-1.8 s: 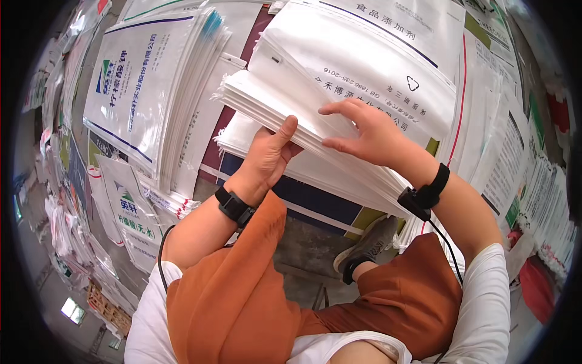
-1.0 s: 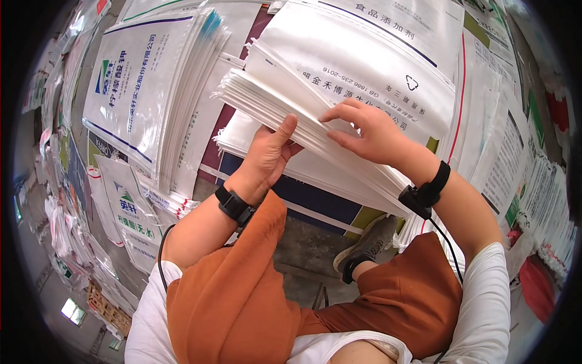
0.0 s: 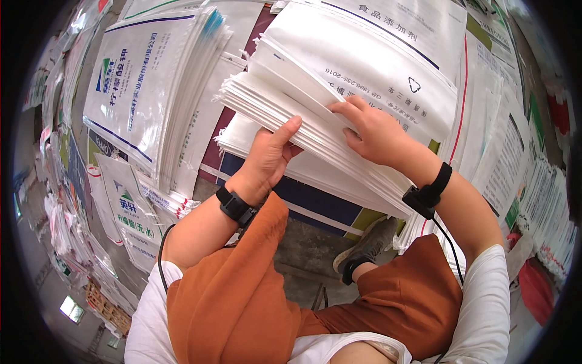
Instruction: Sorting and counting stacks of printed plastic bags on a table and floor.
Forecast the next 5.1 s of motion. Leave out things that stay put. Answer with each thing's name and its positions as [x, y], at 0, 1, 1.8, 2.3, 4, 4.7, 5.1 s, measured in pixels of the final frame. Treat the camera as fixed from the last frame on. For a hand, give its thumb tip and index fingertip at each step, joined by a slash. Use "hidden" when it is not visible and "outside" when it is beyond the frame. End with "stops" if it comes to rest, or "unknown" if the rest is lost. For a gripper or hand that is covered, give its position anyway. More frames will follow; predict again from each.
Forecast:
right hand: [349, 130]/[336, 117] [354, 109]/[340, 88] [337, 139]/[329, 122] [345, 127]/[336, 108] [345, 134]/[336, 120] [368, 115]/[347, 110] [335, 140]/[330, 119]

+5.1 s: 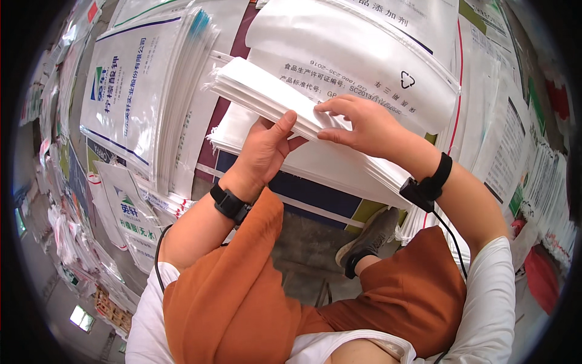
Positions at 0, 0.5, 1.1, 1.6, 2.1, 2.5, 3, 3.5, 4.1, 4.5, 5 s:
right hand: [328, 131]/[322, 110] [333, 133]/[314, 106] [352, 107]/[334, 97] [327, 139]/[318, 114] [342, 111]/[330, 91] [336, 126]/[326, 112] [335, 130]/[327, 120] [338, 131]/[320, 115] [419, 31]/[414, 6] [323, 142]/[318, 117] [336, 130]/[321, 109]

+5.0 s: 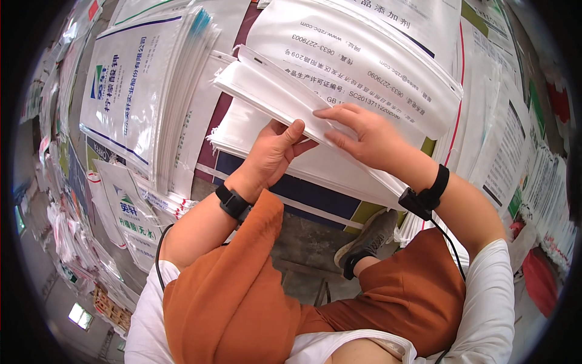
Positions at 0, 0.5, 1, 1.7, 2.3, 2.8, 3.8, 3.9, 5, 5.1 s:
left hand: [301, 118]/[308, 109] [299, 115]/[306, 106] [296, 114]/[305, 107] [299, 151]/[303, 161] [277, 160]/[283, 173] [286, 122]/[296, 123] [297, 126]/[300, 112] unknown
right hand: [335, 131]/[320, 109] [344, 120]/[333, 97] [343, 124]/[329, 103] [405, 37]/[400, 26] [352, 129]/[338, 113] [323, 160]/[313, 139] [330, 139]/[321, 126] [331, 136]/[323, 124] [336, 141]/[322, 127] [333, 145]/[320, 130]

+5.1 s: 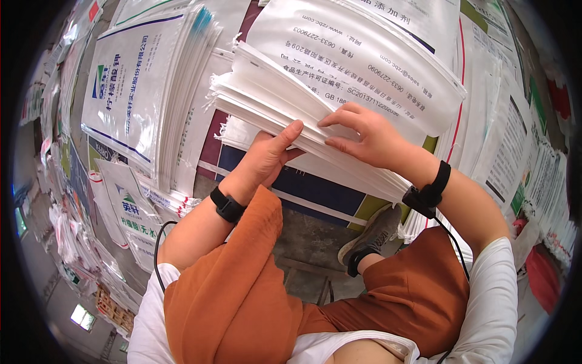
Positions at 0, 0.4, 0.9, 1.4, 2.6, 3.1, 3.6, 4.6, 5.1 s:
right hand: [336, 139]/[322, 125] [350, 115]/[337, 98] [351, 119]/[336, 101] [341, 125]/[330, 106] [340, 138]/[328, 124] [416, 47]/[406, 17] [379, 87]/[366, 66] [337, 140]/[326, 122] [344, 131]/[334, 116]

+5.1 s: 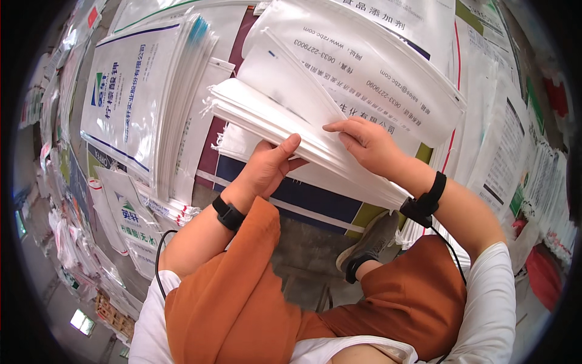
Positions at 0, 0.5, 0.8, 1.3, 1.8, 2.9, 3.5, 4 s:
right hand: [339, 141]/[328, 125] [330, 155]/[327, 136] [332, 149]/[326, 132] [339, 150]/[323, 135] [345, 140]/[331, 125] [336, 155]/[328, 140] [344, 147]/[327, 131] [343, 147]/[325, 132]

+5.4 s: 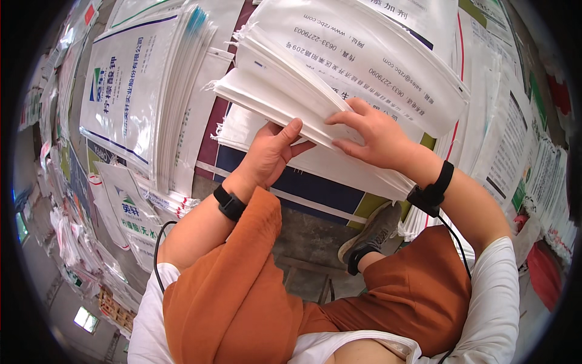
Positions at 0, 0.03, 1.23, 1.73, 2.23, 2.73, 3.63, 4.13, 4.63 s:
left hand: [297, 117]/[305, 108] [297, 117]/[305, 108] [299, 117]/[303, 108] [300, 117]/[304, 107] [302, 117]/[304, 105] [302, 118]/[304, 105] [301, 117]/[302, 105] [305, 164]/[308, 172] [281, 149]/[288, 150]
right hand: [347, 139]/[330, 123] [348, 138]/[331, 122] [345, 146]/[328, 125] [344, 145]/[325, 126] [355, 138]/[329, 123] [354, 138]/[327, 118] [348, 143]/[325, 127] [349, 138]/[305, 129] [372, 99]/[342, 84]

